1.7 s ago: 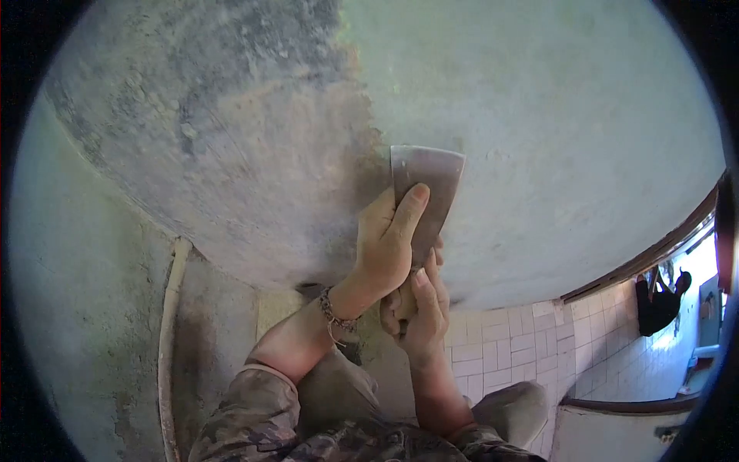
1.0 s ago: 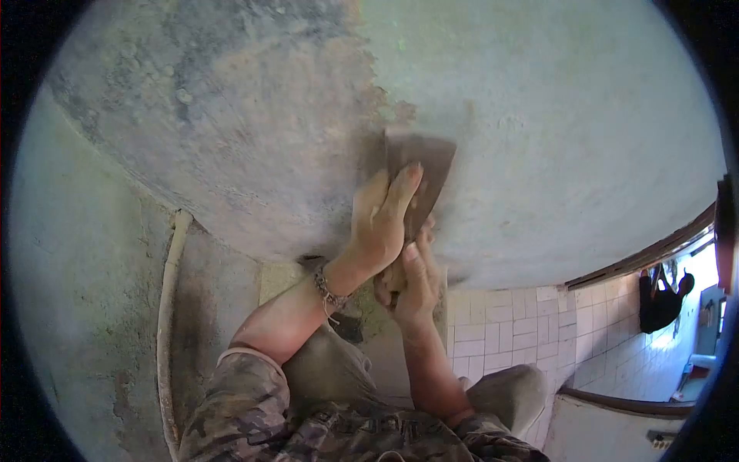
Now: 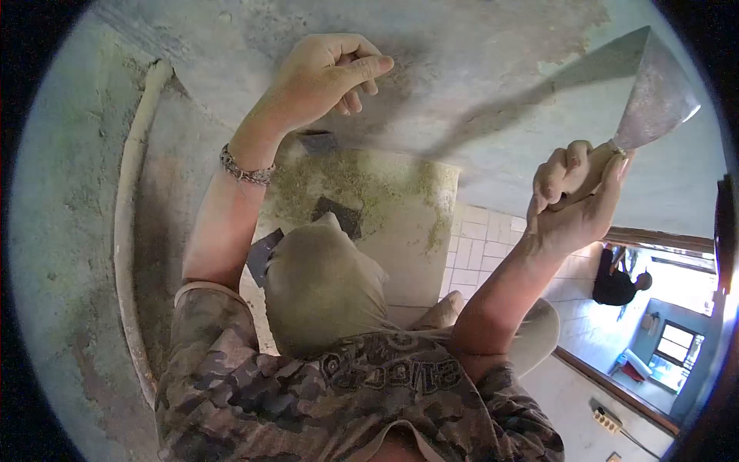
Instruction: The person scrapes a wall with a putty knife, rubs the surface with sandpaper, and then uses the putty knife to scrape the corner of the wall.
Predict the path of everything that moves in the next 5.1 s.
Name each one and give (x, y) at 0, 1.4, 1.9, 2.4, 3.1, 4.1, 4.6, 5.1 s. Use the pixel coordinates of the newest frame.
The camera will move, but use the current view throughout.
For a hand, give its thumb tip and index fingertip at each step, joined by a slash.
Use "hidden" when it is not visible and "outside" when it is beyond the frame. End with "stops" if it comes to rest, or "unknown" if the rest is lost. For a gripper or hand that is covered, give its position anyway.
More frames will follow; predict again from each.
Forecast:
metal putty knife with wooden handle: (633, 129) hidden hidden hidden outside (594, 426) (521, 242) (399, 205)
small dark gray sandpaper piece: (318, 142) (318, 142) (318, 142) (318, 142) (318, 142) (318, 142) (326, 147) (289, 181)
left hand: (387, 63)/(381, 70) (123, 177)/(157, 128) (193, 280)/(195, 251) (348, 369)/(328, 351) (340, 402)/(327, 390) (340, 400)/(293, 367) (313, 167)/(307, 156) (313, 184)/(312, 183)

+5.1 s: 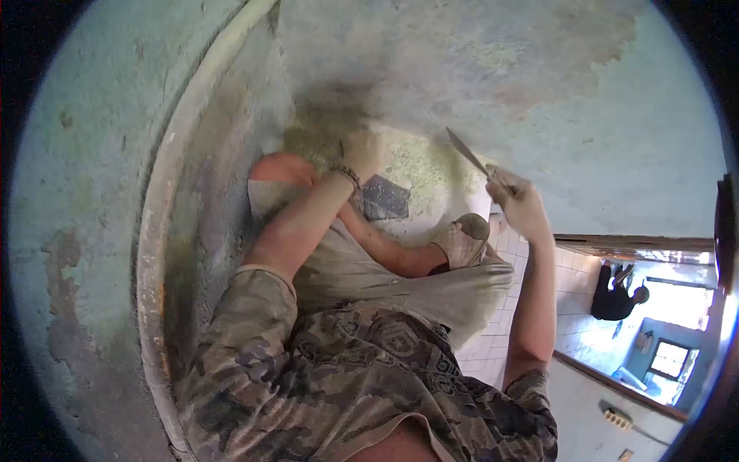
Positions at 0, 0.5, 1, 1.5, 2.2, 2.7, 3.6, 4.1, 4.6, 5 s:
metal putty knife with wooden handle: (478, 164) (459, 108) (406, 121) (355, 111) (345, 113) (347, 113) (343, 117) (343, 118) (336, 115) (334, 112)
small dark gray sandpaper piece: (344, 148) (322, 151) (322, 151) (322, 151) (322, 151) (322, 151) (322, 151) (322, 151) (322, 151) hidden
left hand: (377, 148)/(373, 149) (449, 137)/(431, 124) (413, 121)/(418, 122) (359, 112)/(367, 118) (345, 122)/(350, 128) (348, 119)/(353, 126) (349, 120)/(349, 128) (349, 121)/(350, 129) (346, 123)/(346, 130) (340, 121)/(341, 128)
right hand: (492, 187)/(492, 172) (477, 120)/(475, 108) (421, 136)/(419, 122) (359, 119)/(361, 120) (344, 125)/(349, 119) (343, 123)/(346, 122) (339, 117)/(341, 117) (337, 119)/(339, 120) (332, 117)/(334, 116) (327, 113)/(330, 112)

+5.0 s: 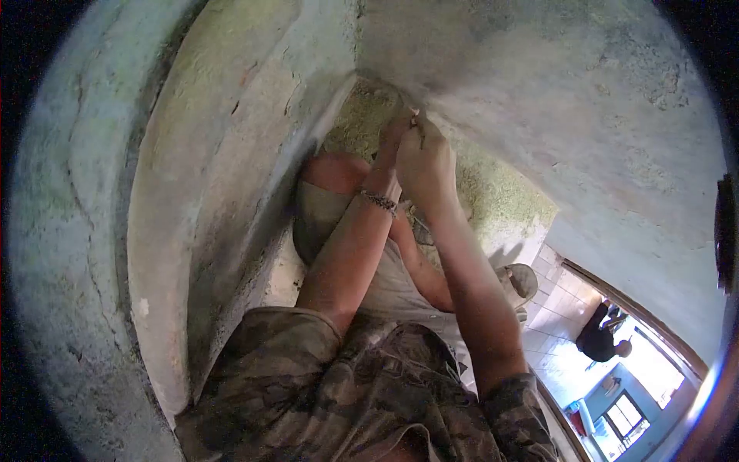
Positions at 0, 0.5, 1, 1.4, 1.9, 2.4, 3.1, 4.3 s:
metal putty knife with wooden handle: (416, 115) (417, 117) (419, 119) (416, 115) (409, 109) (409, 103) (410, 109) (392, 105)
left hand: (418, 125)/(415, 133) (418, 121)/(414, 129) (424, 122)/(419, 129) (422, 122)/(417, 127) (415, 120)/(410, 126) (421, 124)/(413, 127) (420, 115)/(415, 120) (398, 100)/(404, 98)
right hand: (411, 125)/(411, 117) (412, 126)/(411, 121) (416, 128)/(416, 131) (416, 122)/(414, 117) (408, 119)/(410, 113) (416, 127)/(414, 118) (420, 138)/(417, 125) (400, 124)/(401, 112)

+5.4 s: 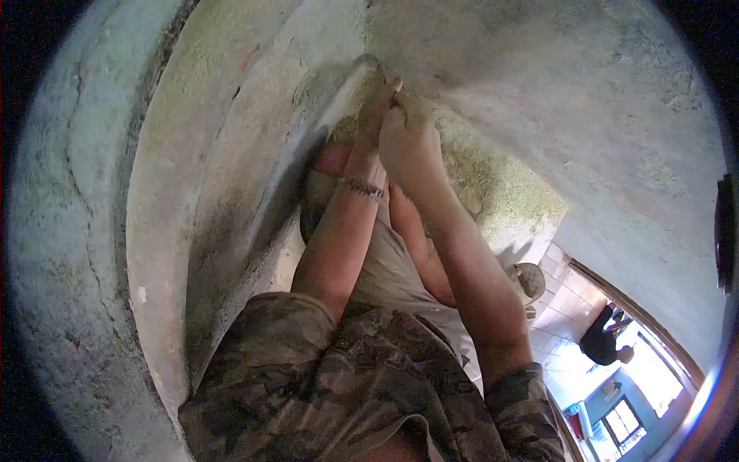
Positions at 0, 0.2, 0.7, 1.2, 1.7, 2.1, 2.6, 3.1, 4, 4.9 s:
metal putty knife with wooden handle: (391, 85) (392, 84) (397, 89) (405, 95) (408, 96) (406, 91) (406, 89) (455, 126) (398, 91) (404, 91)
left hand: (402, 93)/(404, 89) (404, 88)/(405, 85) (409, 100)/(409, 97) (412, 104)/(411, 100) (408, 112)/(407, 107) (412, 109)/(412, 105) (411, 112)/(410, 107) (475, 134)/(452, 112) (418, 114)/(411, 98) (415, 109)/(419, 104)
right hand: (398, 100)/(396, 98) (401, 101)/(398, 99) (403, 110)/(402, 104) (406, 115)/(409, 104) (396, 120)/(409, 101) (398, 112)/(410, 93) (389, 114)/(407, 95) (469, 169)/(465, 158) (427, 134)/(424, 120) (422, 134)/(419, 119)

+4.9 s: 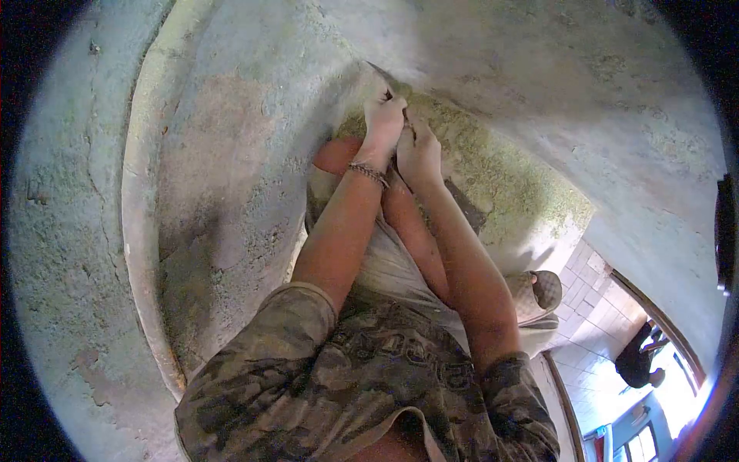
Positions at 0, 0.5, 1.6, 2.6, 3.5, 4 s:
metal putty knife with wooden handle: (390, 88) (398, 89) (391, 89) (365, 77) (369, 80) (405, 96)
left hand: (406, 105)/(408, 99) (408, 104)/(411, 100) (405, 98)/(401, 90) (387, 91)/(384, 86) (394, 91)/(392, 82) (421, 97)/(431, 99)
right hand: (410, 129)/(410, 114) (414, 129)/(414, 116) (405, 121)/(405, 111) (354, 96)/(373, 96) (373, 103)/(378, 98) (418, 128)/(415, 123)

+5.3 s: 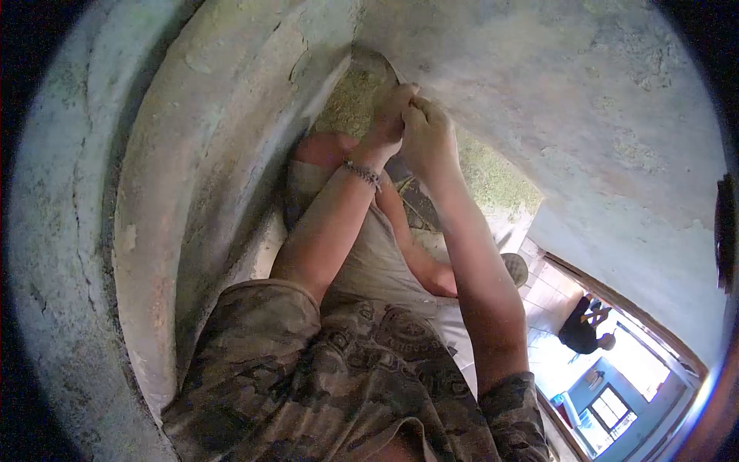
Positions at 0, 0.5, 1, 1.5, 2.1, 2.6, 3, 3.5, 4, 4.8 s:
metal putty knife with wooden handle: (403, 85) (411, 90) (402, 87) (407, 92) (402, 93) (396, 90) (382, 84) (384, 79) (381, 80) (376, 78)
left hand: (419, 91)/(417, 88) (424, 93)/(426, 93) (423, 106)/(414, 99) (427, 117)/(426, 110) (403, 99)/(404, 108) (396, 97)/(399, 105) (389, 90)/(393, 98) (384, 90)/(388, 98) (378, 85)/(382, 92) (380, 74)/(386, 80)
right hand: (412, 112)/(408, 107) (422, 116)/(414, 115) (408, 104)/(404, 104) (412, 125)/(414, 114) (390, 109)/(395, 104) (380, 103)/(391, 97) (371, 106)/(386, 88) (360, 107)/(388, 86) (365, 99)/(388, 85) (374, 95)/(375, 95)

